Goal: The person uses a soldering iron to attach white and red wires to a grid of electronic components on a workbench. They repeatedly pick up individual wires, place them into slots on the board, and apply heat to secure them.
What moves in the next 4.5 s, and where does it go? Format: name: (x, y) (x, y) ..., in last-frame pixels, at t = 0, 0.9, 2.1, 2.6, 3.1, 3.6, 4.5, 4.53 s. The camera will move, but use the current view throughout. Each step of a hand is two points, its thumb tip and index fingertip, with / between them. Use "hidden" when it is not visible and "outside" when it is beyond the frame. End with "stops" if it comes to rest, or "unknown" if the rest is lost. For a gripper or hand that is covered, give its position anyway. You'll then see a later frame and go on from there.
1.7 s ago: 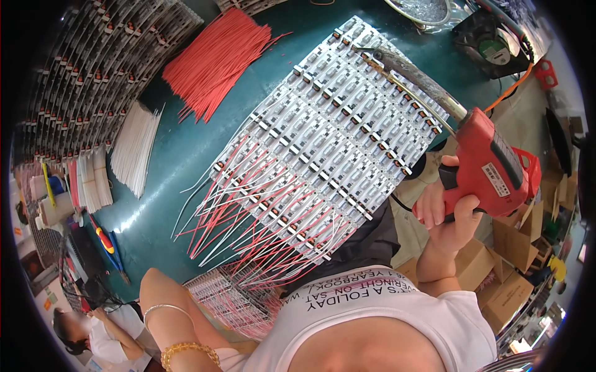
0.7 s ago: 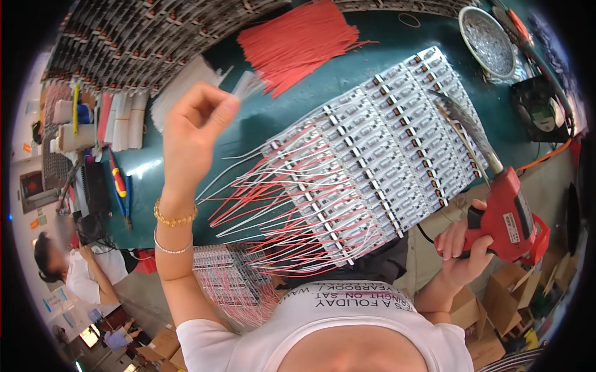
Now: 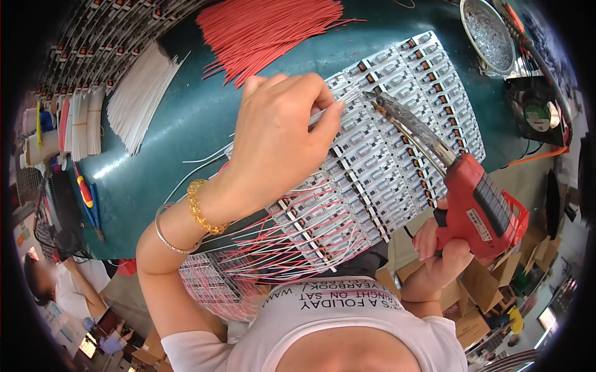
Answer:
red soldering gun: (466, 184) (473, 193) (469, 199) (470, 207) (470, 212) (482, 223) (470, 224) (470, 225)
small bunch of white wires: (319, 112) (321, 111) (329, 126) (330, 138) (331, 137) (343, 144) (349, 149) (350, 149)
left hand: (338, 109)/(322, 110) (336, 105)/(320, 108) (344, 118)/(334, 121) (341, 134)/(334, 132) (339, 134)/(332, 132) (353, 142)/(345, 145) (360, 142)/(350, 148) (360, 142)/(350, 148)
right hand: (460, 248)/(447, 192) (465, 256)/(450, 196) (460, 262)/(447, 204) (460, 268)/(450, 211) (451, 273)/(452, 212) (467, 278)/(454, 218) (457, 280)/(446, 223) (457, 280)/(447, 223)

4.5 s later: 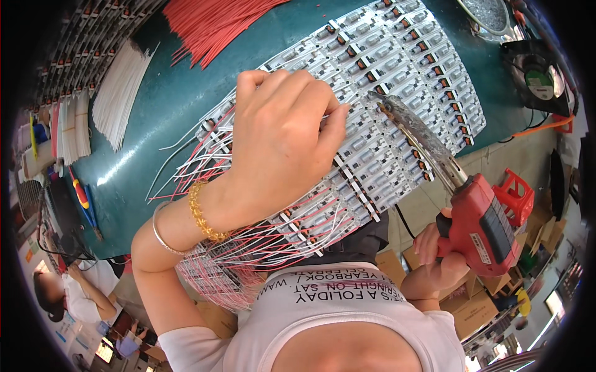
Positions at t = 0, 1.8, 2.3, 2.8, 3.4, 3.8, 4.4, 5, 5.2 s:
red soldering gun: (473, 201) (465, 216) (466, 213) (476, 216) (494, 215) (497, 211) (488, 227) (464, 226) (474, 230)
small bunch of white wires: (326, 118) (340, 139) (338, 140) (339, 140) (296, 87) stops
small bunch of white wires: hidden hidden hidden hidden hidden (134, 72) (334, 144) (352, 142) (352, 143)
left hand: (339, 111)/(327, 117) (348, 137)/(347, 139) (348, 136)/(347, 138) (349, 137)/(345, 138) (221, 59)/(206, 53) (128, 73)/(122, 75) (347, 147)/(338, 147) (366, 141)/(353, 146) (366, 141)/(353, 146)
right hand: (460, 265)/(448, 200) (460, 274)/(447, 214) (454, 268)/(441, 220) (458, 275)/(448, 211) (475, 270)/(463, 206) (478, 267)/(465, 204) (471, 281)/(460, 217) (452, 284)/(441, 228) (457, 289)/(446, 227)

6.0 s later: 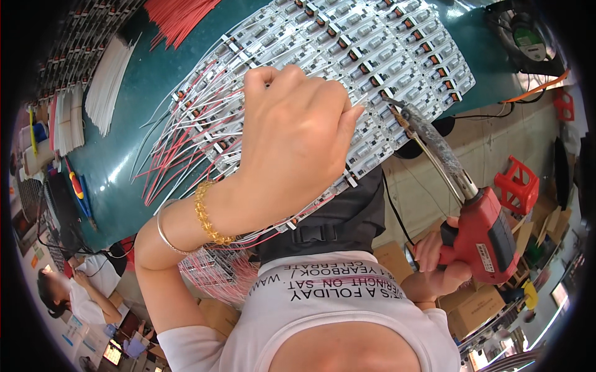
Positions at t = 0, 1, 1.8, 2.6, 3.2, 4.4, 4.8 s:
red soldering gun: (480, 212) (472, 206) (473, 217) (466, 216) (468, 218) (487, 218) (486, 217)
small bunch of white wires: (335, 115) (338, 118) (346, 130) (348, 129) (349, 128) (317, 159) (323, 157)
left hand: (352, 111)/(340, 117) (347, 109)/(341, 118) (356, 122)/(350, 134) (353, 122)/(351, 132) (354, 121)/(352, 131) (315, 150)/(321, 154) (332, 148)/(334, 147)
right hand: (467, 278)/(449, 206) (459, 272)/(445, 202) (465, 277)/(444, 214) (452, 276)/(442, 214) (456, 278)/(445, 209) (472, 278)/(455, 210) (471, 276)/(453, 211)

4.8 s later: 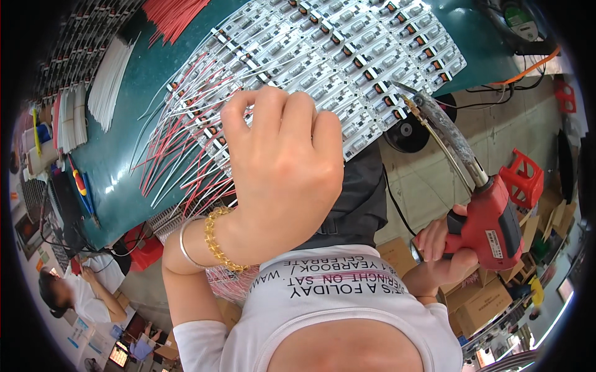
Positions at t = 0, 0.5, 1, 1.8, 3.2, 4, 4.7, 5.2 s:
red soldering gun: (488, 201) (488, 202) (473, 210) (480, 211) (479, 225) (494, 138) (509, 112) (432, 35)
small bunch of white wires: (312, 139) (315, 126) (335, 127) (335, 128) (350, 132) (109, 67) (110, 92) (110, 92)
small bunch of red wires: hidden hidden hidden hidden hidden hidden outside (222, 28)
left hand: (321, 132)/(322, 129) (320, 115)/(315, 116) (343, 124)/(331, 126) (345, 126)/(330, 127) (362, 126)/(357, 134) (126, 64)/(119, 63) outside (225, 25)/(218, 40)
right hand: (474, 264)/(453, 197) (475, 268)/(450, 196) (463, 275)/(444, 208) (462, 272)/(451, 202) (460, 283)/(453, 213) (485, 202)/(461, 141) (477, 186)/(454, 130) (456, 96)/(424, 76)

